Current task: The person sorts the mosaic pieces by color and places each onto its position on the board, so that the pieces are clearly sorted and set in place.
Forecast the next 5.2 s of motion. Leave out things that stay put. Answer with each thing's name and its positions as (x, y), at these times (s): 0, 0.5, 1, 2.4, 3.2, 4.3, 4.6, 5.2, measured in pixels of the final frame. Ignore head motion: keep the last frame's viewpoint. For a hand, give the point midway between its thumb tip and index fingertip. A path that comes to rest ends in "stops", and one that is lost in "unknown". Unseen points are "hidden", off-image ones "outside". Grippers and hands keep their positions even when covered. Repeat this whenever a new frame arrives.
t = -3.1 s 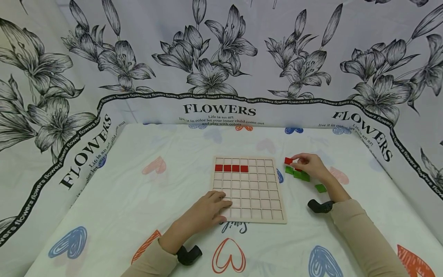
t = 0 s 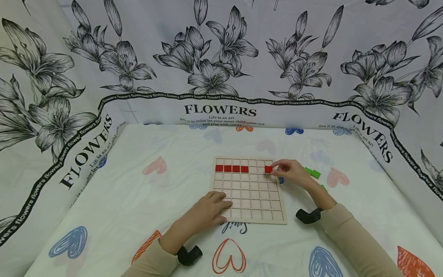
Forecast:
red square tile: (269, 169) (265, 169) (262, 169) (254, 166) stops
right hand: (267, 171) (264, 171) (261, 170) (252, 168) (251, 169) (252, 170) (254, 171) (262, 172)

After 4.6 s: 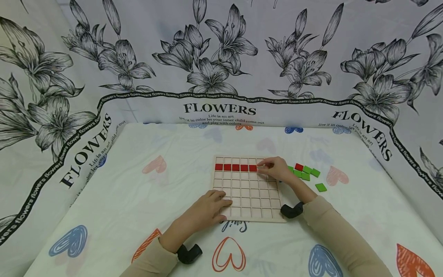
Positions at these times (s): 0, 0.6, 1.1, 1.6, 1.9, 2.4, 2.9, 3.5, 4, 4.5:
right hand: (254, 169) (261, 171) (269, 170) (277, 169) (280, 168) (288, 167) (293, 167) (297, 167) stops

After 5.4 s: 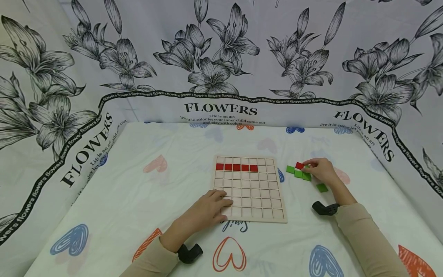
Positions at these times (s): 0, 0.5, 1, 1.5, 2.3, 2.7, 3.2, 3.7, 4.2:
red square tile: (300, 165) (299, 165) (297, 166) (292, 166) (284, 168) (279, 169) (275, 170) (270, 170) (268, 170)
right hand: (299, 167) (299, 167) (297, 167) (292, 168) (284, 169) (279, 170) (274, 171) (270, 170) (268, 170)

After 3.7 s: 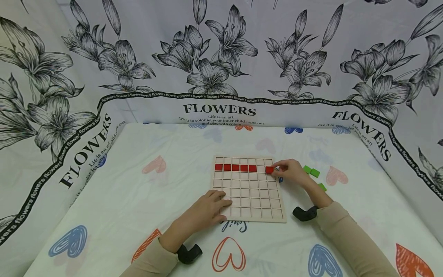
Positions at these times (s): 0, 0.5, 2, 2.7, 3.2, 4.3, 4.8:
right hand: (269, 171) (267, 171) (261, 169) (260, 169) (261, 169) (276, 179) (288, 180)

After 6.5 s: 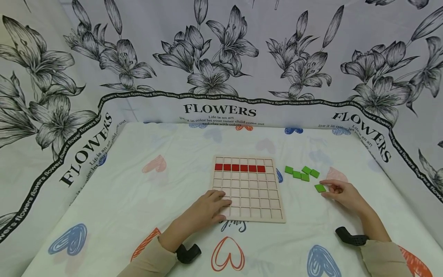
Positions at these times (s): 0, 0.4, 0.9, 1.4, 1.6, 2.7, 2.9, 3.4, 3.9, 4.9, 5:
green square tile: (320, 188) (319, 189) (319, 186) (312, 181) (307, 180) (289, 178) (286, 177) (279, 177) (269, 179) (251, 179) (249, 178)
right hand: (318, 189) (319, 190) (318, 188) (311, 183) (307, 182) (288, 179) (286, 180) (278, 180) (267, 182) (248, 181) (247, 181)

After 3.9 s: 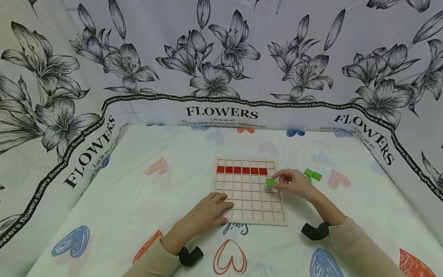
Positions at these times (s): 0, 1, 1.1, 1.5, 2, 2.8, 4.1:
green square tile: (271, 182) (253, 181) (251, 181) (247, 178) (242, 174) (232, 171) (221, 176)
right hand: (269, 185) (250, 184) (249, 183) (245, 181) (239, 177) (228, 173) (218, 176)

